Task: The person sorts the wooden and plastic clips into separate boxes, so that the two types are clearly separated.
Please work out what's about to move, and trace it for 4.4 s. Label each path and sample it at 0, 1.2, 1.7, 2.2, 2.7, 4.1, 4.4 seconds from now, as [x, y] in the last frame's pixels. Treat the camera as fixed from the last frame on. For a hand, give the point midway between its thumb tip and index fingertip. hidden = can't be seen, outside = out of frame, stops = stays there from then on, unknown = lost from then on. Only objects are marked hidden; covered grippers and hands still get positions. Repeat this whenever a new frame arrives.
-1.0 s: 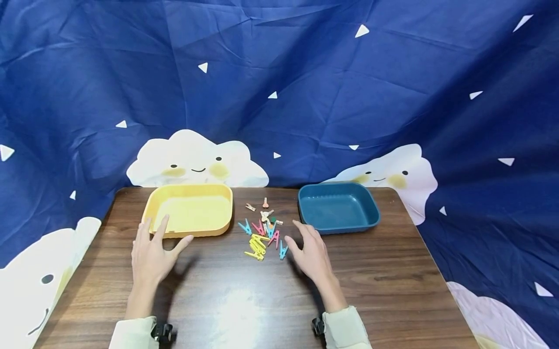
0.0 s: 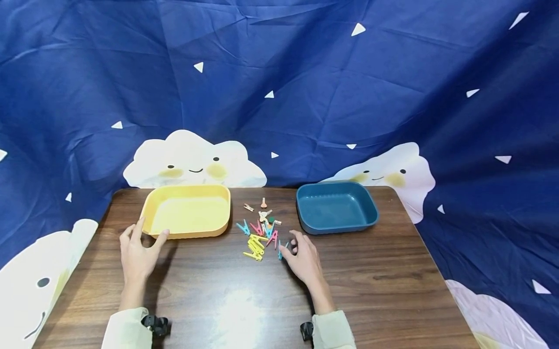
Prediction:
light blue plastic clip: [281, 252] [282, 248] [285, 249] [285, 248] [285, 246] [277, 238] [274, 234]

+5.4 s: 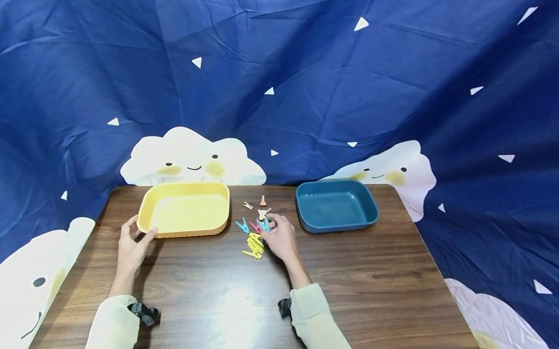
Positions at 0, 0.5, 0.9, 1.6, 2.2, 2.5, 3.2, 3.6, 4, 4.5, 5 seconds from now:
light blue plastic clip: [265, 226] [256, 222] [249, 218] [238, 213] [227, 212] [223, 209] [213, 208] [203, 209] [197, 212] [195, 216] [197, 218]
right hand: [271, 223] [264, 220] [257, 216] [245, 211] [235, 211] [230, 208] [221, 206] [210, 207] [206, 208] [204, 209] [202, 205]

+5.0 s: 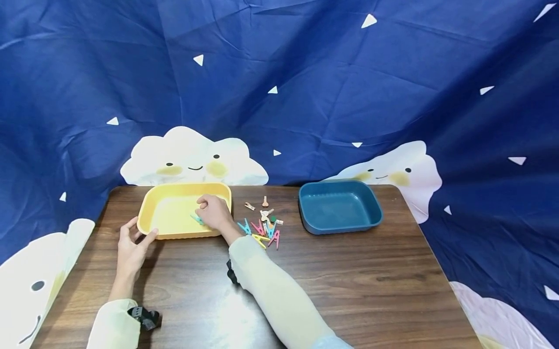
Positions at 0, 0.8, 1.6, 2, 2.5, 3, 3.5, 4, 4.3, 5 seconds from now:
right hand: [203, 206] [219, 198] [245, 204] [258, 212] [274, 218] [280, 229] [280, 235] [280, 236] stops

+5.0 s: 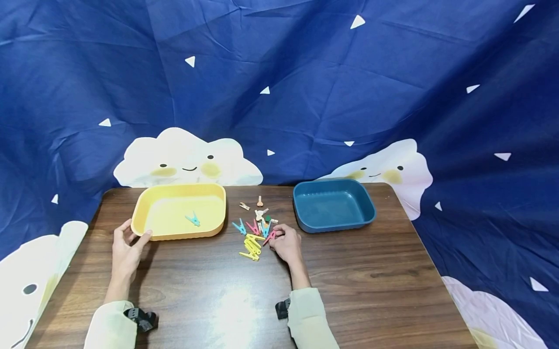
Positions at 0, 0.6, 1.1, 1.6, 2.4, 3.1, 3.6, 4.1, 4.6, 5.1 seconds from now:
pink plastic clip: [270, 237] [270, 234] [268, 232] [261, 227] [243, 217] [229, 212] [219, 210] [209, 212] [203, 214] [198, 217]
right hand: [278, 236] [278, 234] [276, 231] [269, 226] [251, 214] [237, 210] [228, 206] [218, 209] [211, 210] [206, 213]

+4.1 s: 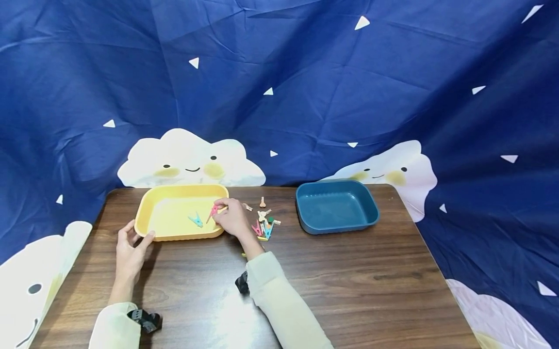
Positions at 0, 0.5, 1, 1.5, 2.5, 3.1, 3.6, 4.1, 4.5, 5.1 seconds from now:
pink plastic clip: [212, 212] [206, 214] [201, 217] [198, 217] [191, 225] stops
right hand: [221, 210] [214, 211] [209, 213] [206, 213] [207, 212] [229, 209] [243, 214] [257, 219] [269, 223] [272, 227]

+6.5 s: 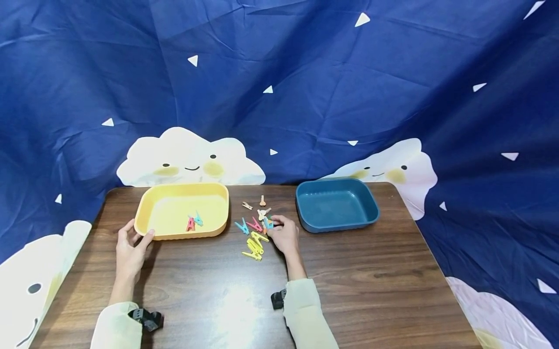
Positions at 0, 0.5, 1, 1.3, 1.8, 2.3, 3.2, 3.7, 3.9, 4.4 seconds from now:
light blue plastic clip: [269, 225] [268, 222] [263, 218] [259, 216] [250, 211] [238, 208] [215, 209] [203, 214] [199, 216] [195, 218]
right hand: [276, 224] [275, 221] [269, 217] [266, 216] [256, 211] [243, 206] [221, 207] [209, 211] [205, 214] [200, 217]

